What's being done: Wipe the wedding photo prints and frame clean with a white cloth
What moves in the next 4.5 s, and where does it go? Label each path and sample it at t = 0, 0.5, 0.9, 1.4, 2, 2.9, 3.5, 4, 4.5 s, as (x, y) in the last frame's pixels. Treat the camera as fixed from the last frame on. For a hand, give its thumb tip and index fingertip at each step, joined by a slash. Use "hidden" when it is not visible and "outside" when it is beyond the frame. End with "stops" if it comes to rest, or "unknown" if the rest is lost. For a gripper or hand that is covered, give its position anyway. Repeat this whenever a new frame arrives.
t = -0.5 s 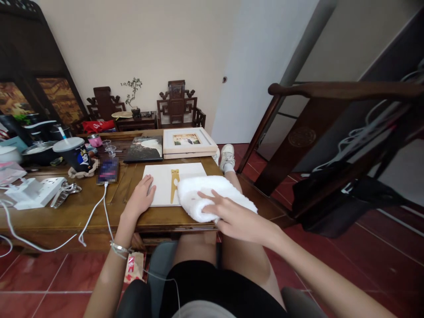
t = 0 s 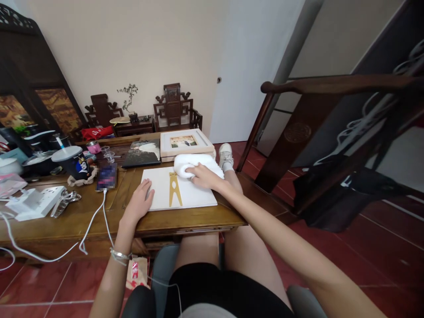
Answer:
white cloth: (197, 167) (207, 193) (197, 169) (206, 191) (195, 167) (180, 166) (200, 170) (200, 181) (185, 191)
right hand: (195, 178)/(184, 176) (207, 212)/(190, 208) (197, 181)/(185, 179) (212, 207)/(199, 212) (196, 180)/(184, 178) (178, 171)/(170, 173) (205, 177)/(196, 180) (210, 195)/(199, 196) (183, 206)/(171, 204)

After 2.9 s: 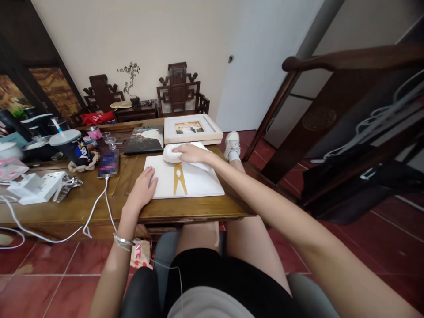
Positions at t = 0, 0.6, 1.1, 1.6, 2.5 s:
white cloth: (185, 154) (207, 158) (207, 169) (190, 179) (185, 186)
right hand: (183, 159)/(175, 161) (212, 165)/(202, 169) (218, 184)/(205, 185) (188, 195)/(175, 193) (179, 209)/(166, 204)

